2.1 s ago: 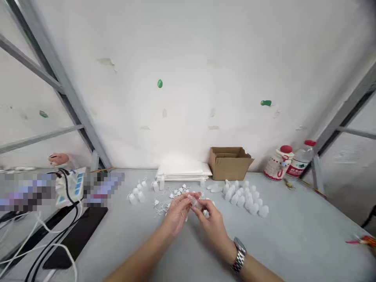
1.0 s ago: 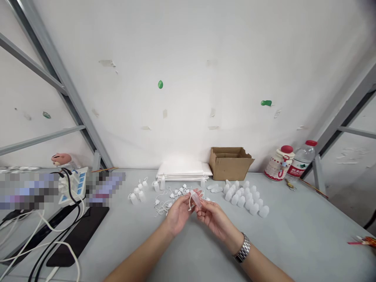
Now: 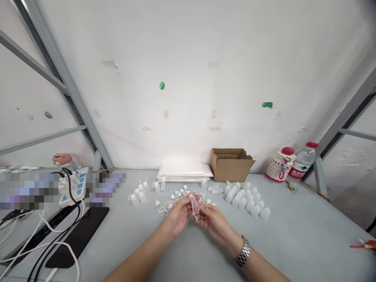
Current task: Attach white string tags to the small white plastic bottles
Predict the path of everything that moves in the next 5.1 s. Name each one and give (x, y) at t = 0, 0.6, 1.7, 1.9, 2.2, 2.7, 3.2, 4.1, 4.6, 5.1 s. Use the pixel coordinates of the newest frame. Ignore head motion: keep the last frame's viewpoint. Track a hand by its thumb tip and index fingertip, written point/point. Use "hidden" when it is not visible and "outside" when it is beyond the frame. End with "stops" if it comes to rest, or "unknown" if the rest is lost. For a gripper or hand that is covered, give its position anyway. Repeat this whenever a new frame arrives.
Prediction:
white string tag: (194, 208) (200, 202) (200, 191) (199, 192) hidden hidden hidden hidden hidden (201, 193)
right hand: (199, 204)/(195, 210) (198, 205)/(194, 214) (202, 197)/(198, 211) (201, 198)/(193, 212) (198, 204)/(194, 210) stops

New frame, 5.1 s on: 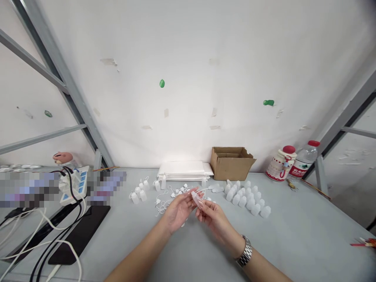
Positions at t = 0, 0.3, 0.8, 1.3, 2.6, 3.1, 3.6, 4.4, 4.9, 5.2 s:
small translucent white plastic bottle: (198, 200) (200, 201) (199, 201) (199, 203) (200, 200) (205, 193) (202, 198) (200, 201) stops
white string tag: (201, 191) (198, 199) (192, 212) (191, 213) (200, 204) hidden hidden hidden hidden hidden
small white bottle cap: hidden (185, 217) (185, 217) (185, 217) (185, 217) (185, 217) (186, 202) (189, 205) (191, 201) (191, 196)
left hand: (189, 192)/(197, 188) (187, 190)/(194, 189) (192, 194)/(198, 193) (193, 197)/(197, 195) (189, 190)/(196, 190) (187, 221)/(188, 210) (186, 204)/(188, 206) (191, 209)/(188, 207) (190, 203)/(190, 202) (195, 196)/(190, 195)
right hand: (200, 203)/(199, 211) (198, 204)/(198, 202) (202, 205)/(198, 199) (199, 207)/(199, 201) (201, 204)/(199, 201) (206, 197)/(203, 207) (201, 200)/(199, 207) (199, 202)/(196, 204) stops

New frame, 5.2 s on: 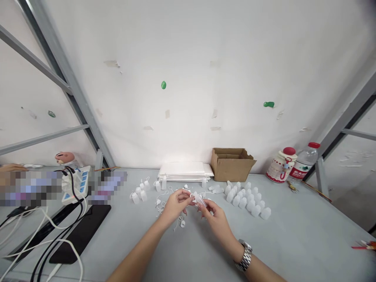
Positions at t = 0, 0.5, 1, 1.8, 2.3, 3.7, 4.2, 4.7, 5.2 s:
left hand: (195, 197)/(191, 196) (189, 192)/(190, 190) (189, 192)/(189, 191) (192, 196)/(192, 191) (192, 195)/(192, 193) (192, 195)/(191, 193) (190, 193)/(188, 192) (192, 197)/(191, 195) (192, 196)/(191, 195)
right hand: (199, 203)/(196, 204) (197, 206)/(196, 206) (195, 209)/(194, 210) (199, 203)/(195, 215) (200, 203)/(200, 208) (201, 200)/(198, 214) (198, 204)/(198, 208) (199, 203)/(198, 213) (200, 203)/(198, 213)

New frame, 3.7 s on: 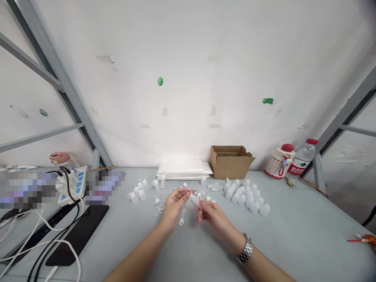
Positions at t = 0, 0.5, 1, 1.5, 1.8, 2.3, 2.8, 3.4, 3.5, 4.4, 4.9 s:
white string tag: hidden hidden hidden hidden hidden (193, 199) (183, 192) (192, 197) (193, 197) hidden hidden
left hand: (191, 193)/(190, 192) (189, 191)/(187, 190) (191, 195)/(190, 193) (192, 195)/(190, 194) (191, 194)/(189, 193) (184, 185)/(193, 189) (178, 186)/(181, 184) (183, 187)/(184, 185) (182, 187)/(183, 184) (183, 191)/(183, 189) (182, 191)/(183, 189)
right hand: (200, 198)/(197, 212) (197, 202)/(197, 206) (198, 201)/(197, 211) (199, 202)/(197, 211) (199, 200)/(194, 204) (201, 201)/(195, 210) (198, 200)/(191, 214) (201, 198)/(198, 211) stops

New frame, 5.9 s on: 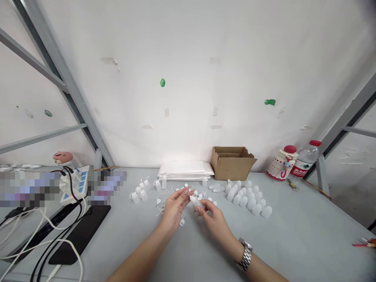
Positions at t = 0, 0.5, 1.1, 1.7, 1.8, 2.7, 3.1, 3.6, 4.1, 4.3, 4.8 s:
small translucent white plastic bottle: (196, 202) (197, 200) (197, 206) (197, 209) (196, 209) (200, 205) (217, 184) (214, 181) stops
small white bottle cap: (192, 198) (194, 195) (195, 205) (196, 207) (196, 207) (199, 204) (216, 182) (215, 178) stops
left hand: (186, 190)/(188, 188) (187, 190)/(190, 190) (196, 199)/(195, 199) (197, 201)/(198, 201) (197, 200)/(198, 202) (183, 185)/(189, 195) stops
right hand: (196, 205)/(195, 207) (198, 202)/(196, 209) (194, 210)/(195, 210) (195, 213)/(196, 211) (195, 212)/(195, 212) (198, 207)/(197, 203) (216, 183)/(215, 182) (214, 179)/(215, 180) (221, 178)/(223, 178) (229, 183)/(229, 185) (231, 190)/(231, 194)

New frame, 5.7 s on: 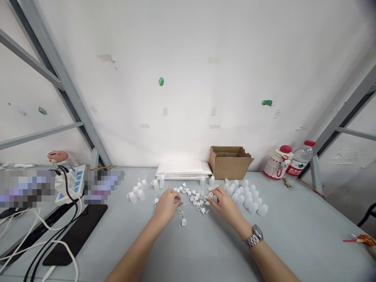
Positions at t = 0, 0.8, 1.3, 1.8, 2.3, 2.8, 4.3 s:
small translucent white plastic bottle: (211, 197) (203, 200) (201, 200) (200, 201) stops
white string tag: (179, 208) (179, 193) (184, 195) (186, 199) (193, 215) (193, 216) (193, 218)
left hand: (181, 201)/(182, 202) (183, 189)/(183, 185) (184, 189)/(183, 188) (185, 190)/(183, 189) (183, 188)/(181, 189) (184, 188)/(184, 187) (192, 197)/(194, 195)
right hand: (209, 197)/(208, 196) (200, 202)/(200, 204) (199, 203)/(199, 204) (199, 203)/(199, 205) stops

